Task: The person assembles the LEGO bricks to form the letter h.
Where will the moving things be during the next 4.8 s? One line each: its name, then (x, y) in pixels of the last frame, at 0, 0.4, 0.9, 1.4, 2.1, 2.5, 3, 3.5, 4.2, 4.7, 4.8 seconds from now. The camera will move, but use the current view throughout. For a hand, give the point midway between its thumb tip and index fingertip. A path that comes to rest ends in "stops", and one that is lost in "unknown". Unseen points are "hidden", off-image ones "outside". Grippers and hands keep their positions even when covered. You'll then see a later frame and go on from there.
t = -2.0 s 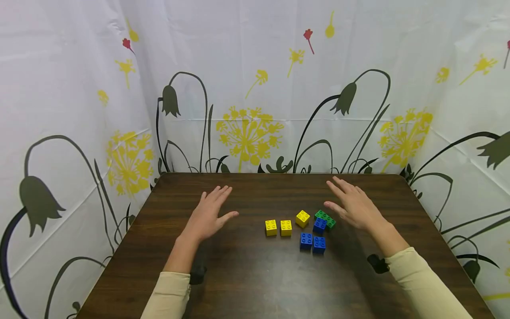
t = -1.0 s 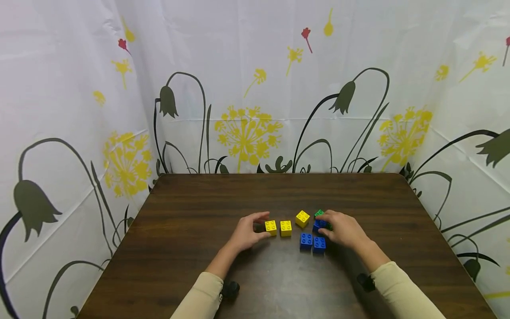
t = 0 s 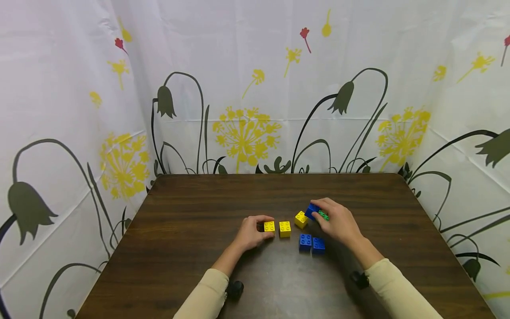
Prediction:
yellow square LEGO brick: (269, 229) (269, 228) (269, 231) (270, 232) hidden hidden (269, 231) (265, 229) (266, 223) (266, 219) (265, 218)
blue square LEGO brick: (312, 211) (281, 216) (269, 222) (269, 223) (268, 223) (268, 223) (268, 220) (265, 218) (264, 217) (265, 212) (265, 210)
left hand: (265, 225) (264, 224) (264, 225) (264, 224) (264, 224) (264, 224) (262, 224) (256, 219) (268, 232) (274, 224) (275, 224)
right hand: (300, 208) (271, 213) (258, 218) (257, 219) (257, 220) (257, 219) (270, 218) (294, 231) (292, 238) stops

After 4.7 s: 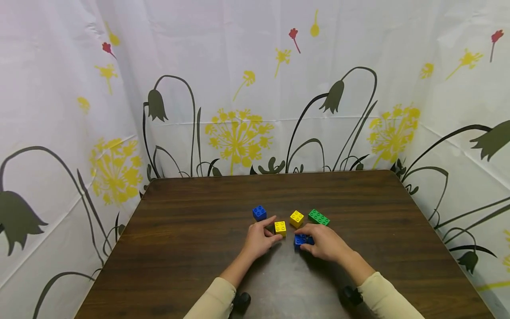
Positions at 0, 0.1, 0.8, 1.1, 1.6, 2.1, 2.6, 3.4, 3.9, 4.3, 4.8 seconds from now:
blue square LEGO brick: (300, 241) (300, 241) (301, 237) (294, 227) (282, 220) stops
right hand: (287, 238) (287, 238) (287, 231) (281, 222) (269, 218) stops

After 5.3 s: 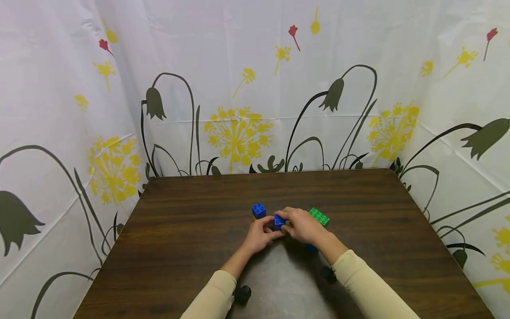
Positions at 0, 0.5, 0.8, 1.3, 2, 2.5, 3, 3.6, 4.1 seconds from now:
yellow square LEGO brick: (259, 218) (259, 218) (259, 218) (259, 218) (261, 220) (263, 230) stops
green rectangular LEGO plate: (320, 216) (320, 216) (320, 216) (320, 216) (318, 215) (317, 215) (318, 215) (308, 203) (274, 213)
left hand: (272, 225) (269, 223) (267, 225) (249, 231) (250, 209) (255, 217) stops
right hand: (268, 219) (269, 218) (270, 218) (293, 209) (304, 216) (305, 217) (307, 217) (295, 204) (264, 215)

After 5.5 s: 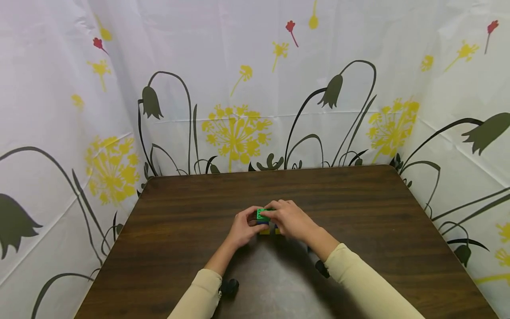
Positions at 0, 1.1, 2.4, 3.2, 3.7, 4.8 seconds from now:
right hand: (256, 216) (266, 215) (266, 216) (268, 215) (287, 209) (285, 213)

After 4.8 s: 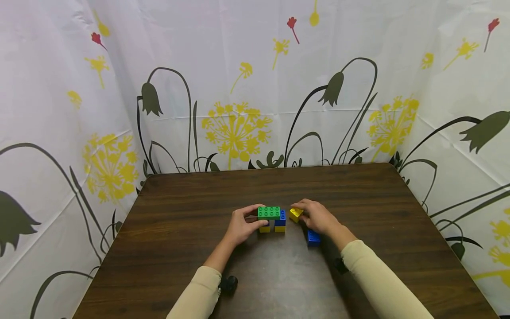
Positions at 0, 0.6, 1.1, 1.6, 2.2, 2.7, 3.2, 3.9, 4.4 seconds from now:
yellow square LEGO brick: (296, 214) (293, 203) (275, 195) (265, 202) (263, 205) stops
right hand: (286, 211) (280, 199) (264, 192) (253, 199) (253, 203) stops

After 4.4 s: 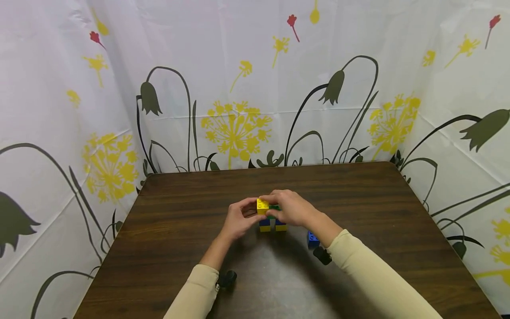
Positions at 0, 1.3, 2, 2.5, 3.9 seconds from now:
blue square LEGO brick: (312, 239) (315, 239) (304, 214) (280, 196) (262, 199)
right hand: (253, 205) (298, 236) (290, 211) (268, 192) (248, 196)

